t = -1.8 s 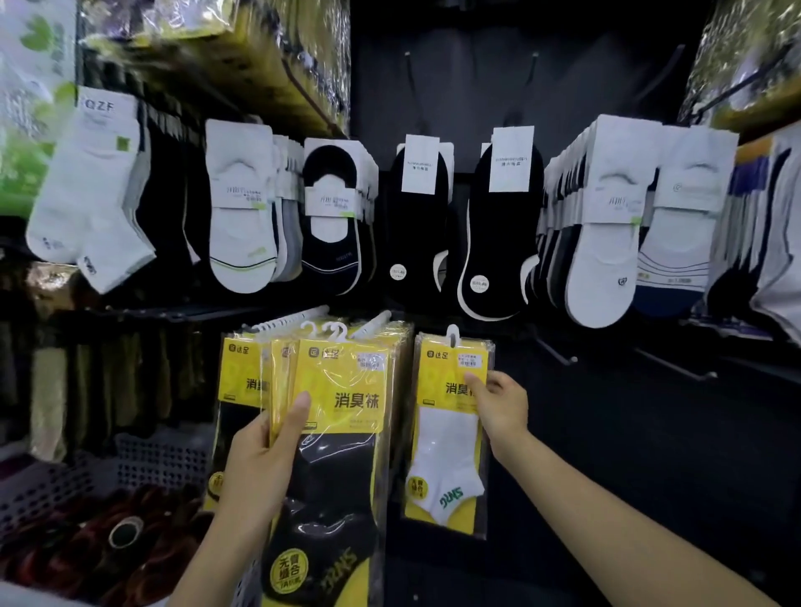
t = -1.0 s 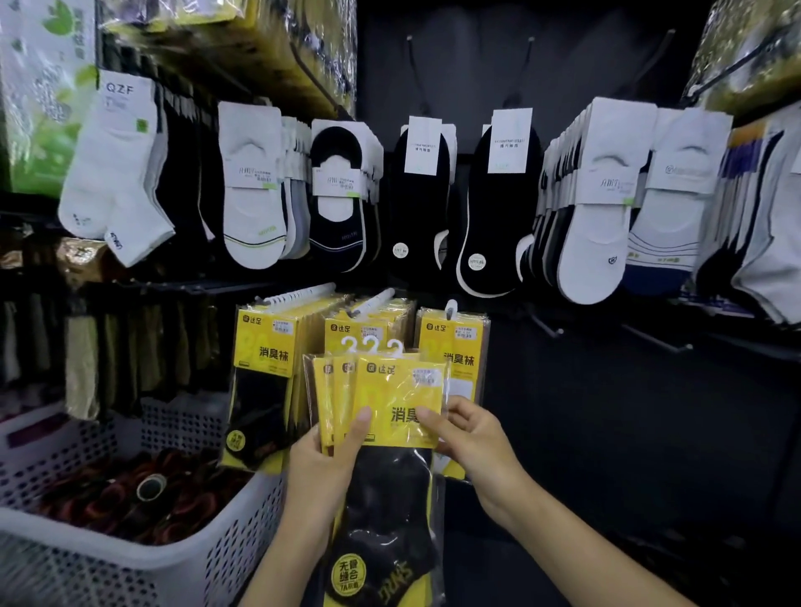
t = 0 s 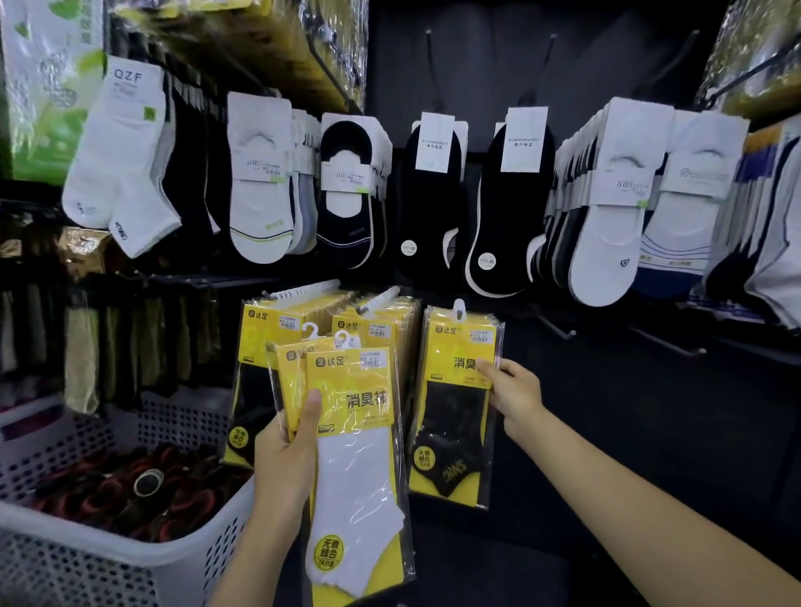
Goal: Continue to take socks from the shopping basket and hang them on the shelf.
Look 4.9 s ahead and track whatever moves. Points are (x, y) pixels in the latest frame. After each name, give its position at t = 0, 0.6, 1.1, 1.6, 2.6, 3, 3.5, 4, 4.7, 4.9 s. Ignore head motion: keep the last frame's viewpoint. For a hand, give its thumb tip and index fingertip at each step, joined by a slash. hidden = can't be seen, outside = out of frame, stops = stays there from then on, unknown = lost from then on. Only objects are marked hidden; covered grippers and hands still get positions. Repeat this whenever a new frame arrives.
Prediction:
black sock pack, yellow logo: (456, 411) (464, 377) (464, 377) hidden hidden hidden hidden hidden hidden hidden
plain white sock pack: (358, 473) (407, 500) (457, 475) (454, 427) (462, 384) hidden hidden hidden hidden hidden
black sock pack, yellow logo: (290, 382) (350, 409) (359, 470) (336, 464) (397, 484) (459, 440) (462, 435) (458, 411) (456, 379) (447, 363)
left hand: (316, 392)/(332, 399) (384, 414)/(392, 416) (343, 399)/(354, 419) (317, 393)/(308, 441) (389, 412)/(395, 408) (431, 428)/(414, 395) (440, 421)/(424, 390) (449, 393)/(422, 361) (453, 381)/(430, 363) (471, 513)/(460, 489)
right hand: (477, 361)/(477, 361) (451, 421)/(442, 424) (493, 401)/(483, 398) (480, 353)/(473, 356) (428, 419)/(414, 425) (489, 388)/(477, 389) (484, 384)/(476, 385) (477, 368)/(466, 367) (488, 390)/(488, 388) (525, 523)/(520, 512)

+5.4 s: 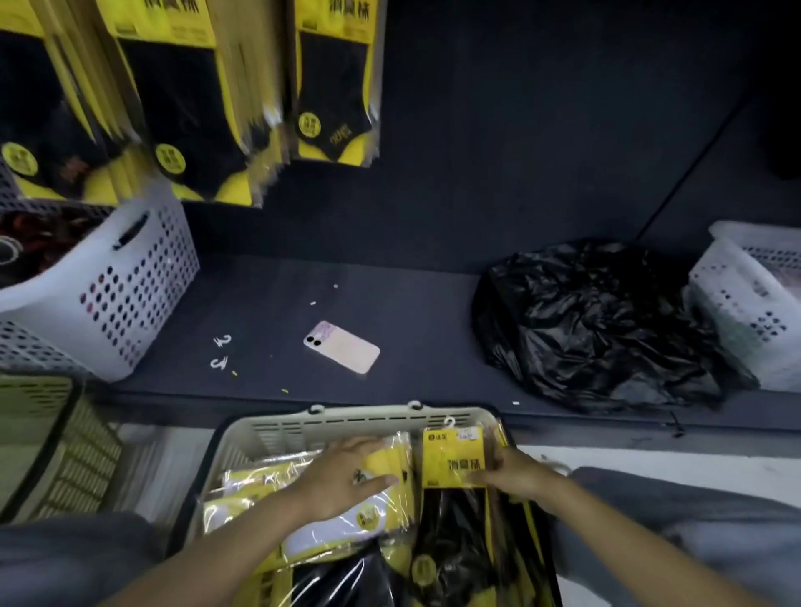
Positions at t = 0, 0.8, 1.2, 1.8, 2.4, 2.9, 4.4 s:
plain black sock pack: (454, 519) (449, 424) (373, 225) (335, 115) (325, 76) outside hidden
left hand: (396, 475)/(392, 433) (418, 392)/(415, 383) (344, 180)/(353, 155) outside/(107, 43) outside/(20, 58) (115, 18)/(160, 41) (81, 24)/(90, 30)
right hand: (462, 472)/(466, 466) (448, 365)/(447, 337) (406, 161)/(433, 149) (374, 14)/(362, 1) (344, 3)/(344, 28) (243, 33)/(252, 55) (373, 84)/(377, 98)

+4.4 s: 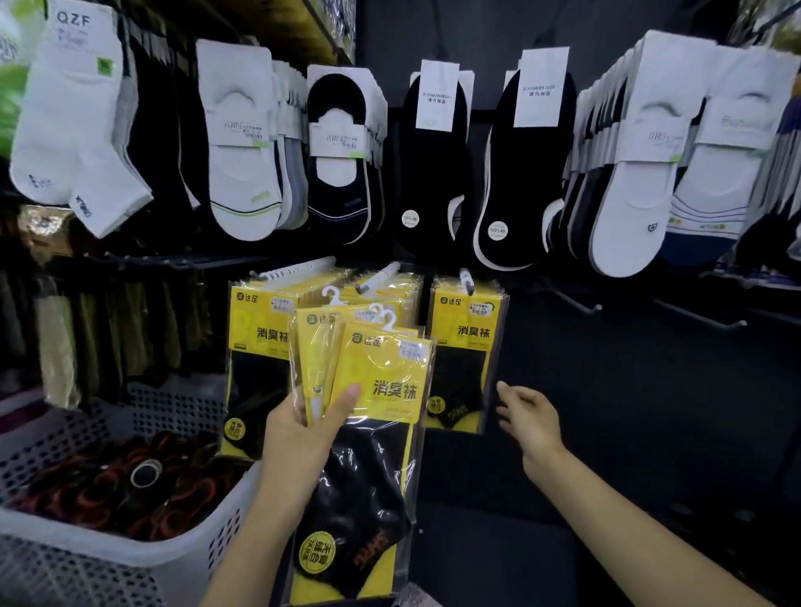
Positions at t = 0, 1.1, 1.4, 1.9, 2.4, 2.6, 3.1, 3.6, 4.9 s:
black sock pack, red logo: (363, 469) (484, 410) (466, 400) (468, 363) (468, 363) (468, 363) hidden hidden hidden
black sock pack, red logo: hidden (348, 450) (356, 452) (388, 461) (433, 474) (483, 437) (463, 406) (460, 370) hidden
plain white sock pack: (312, 357) (286, 350) (300, 350) (338, 358) (381, 407) (364, 425) (348, 420) (364, 426) (462, 385)
left hand: (354, 390)/(347, 383) (312, 374)/(299, 417) (326, 378)/(317, 388) (365, 385)/(368, 411) (374, 386)/(395, 384) (337, 378)/(361, 378) (322, 378)/(344, 372) (335, 380)/(358, 382) (427, 435)/(418, 414)
right hand: (500, 385)/(499, 390) (512, 339)/(506, 343) (493, 339)/(489, 344) (492, 375)/(483, 379) (476, 396)/(465, 392) (520, 366)/(511, 361) (487, 337)/(481, 334) (500, 370)/(511, 373) (479, 382)/(478, 399)

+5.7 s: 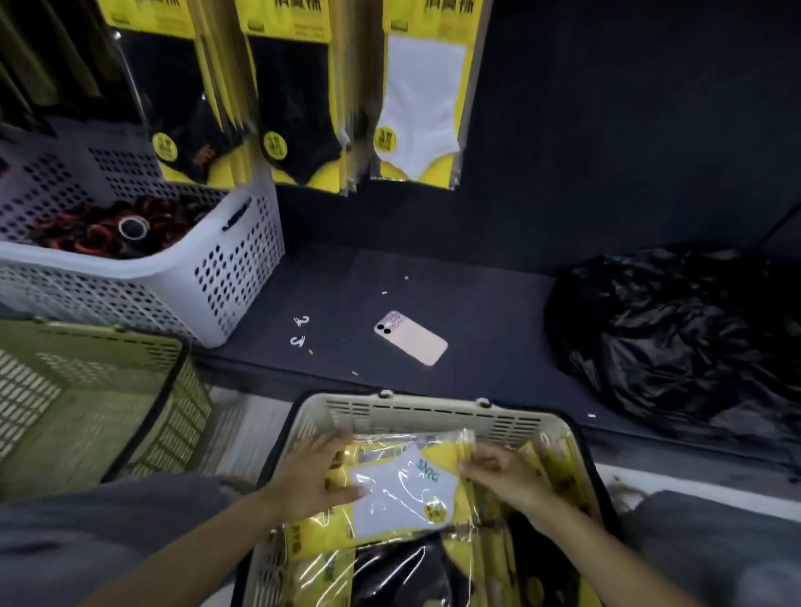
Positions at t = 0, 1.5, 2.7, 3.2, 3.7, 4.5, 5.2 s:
white sock pack, green logo: (382, 494) (409, 253) (422, 91) (430, 59) (430, 59) hidden hidden
grey sock pack, dark logo: hidden hidden (217, 13) (246, 37) (364, 115) (419, 71) outside
black sock pack, yellow logo: hidden hidden hidden hidden (309, 32) (272, 81) (357, 126)
left hand: (370, 488)/(352, 432) (401, 261)/(403, 237) outside/(169, 28) outside/(199, 59) (338, 25)/(345, 79) outside/(174, 47) outside/(335, 93)
right hand: (455, 467)/(463, 460) (476, 248)/(497, 209) (451, 16)/(441, 24) (477, 79)/(486, 94) (427, 33)/(419, 44) outside (388, 8)/(377, 21)

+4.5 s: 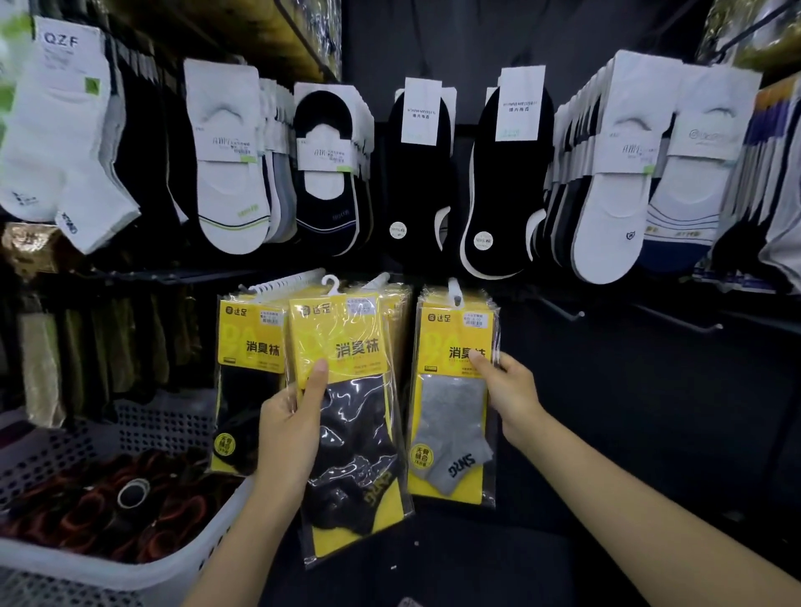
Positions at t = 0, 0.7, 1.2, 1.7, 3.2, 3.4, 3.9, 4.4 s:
grey sock pack, dark logo: (453, 403) (476, 362) hidden hidden hidden hidden hidden hidden
black sock pack, yellow logo: (350, 423) (410, 449) (472, 425) (450, 392) (448, 379) stops
plain grey sock pack: hidden hidden hidden hidden outside outside outside (441, 512)
left hand: (323, 363)/(294, 416) (401, 388)/(397, 431) (420, 401)/(427, 376) (419, 448)/(406, 419) outside outside (438, 606)/(438, 580) (418, 481)/(407, 460)
right hand: (470, 351)/(466, 357) (443, 388)/(431, 388) (496, 371)/(489, 370) (474, 391)/(476, 398) outside outside outside (469, 446)/(460, 433)

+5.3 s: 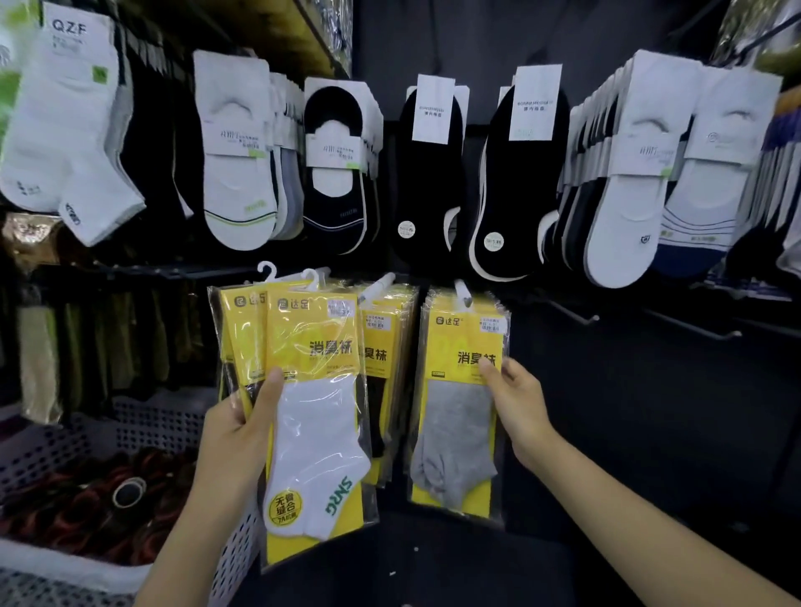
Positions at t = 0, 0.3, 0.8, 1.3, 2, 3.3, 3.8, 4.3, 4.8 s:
plain grey sock pack: (458, 415) (458, 392) (472, 333) (472, 333) hidden hidden hidden hidden hidden
white sock pack, green logo: (315, 426) (348, 441) (424, 478) (490, 430) (460, 399) hidden hidden hidden hidden
black sock pack, red logo: (244, 350) (286, 363) (362, 397) (346, 443) (357, 444) (450, 403) stops
left hand: (275, 375)/(284, 423) (311, 385)/(315, 442) (406, 418)/(414, 436) (325, 391)/(298, 445) (331, 390)/(317, 443) (419, 461)/(408, 435) outside outside outside
right hand: (480, 358)/(472, 359) (486, 379)/(493, 386) (452, 413)/(444, 413) (511, 368)/(499, 371) (504, 404)/(508, 407) (500, 449)/(501, 452) outside outside outside

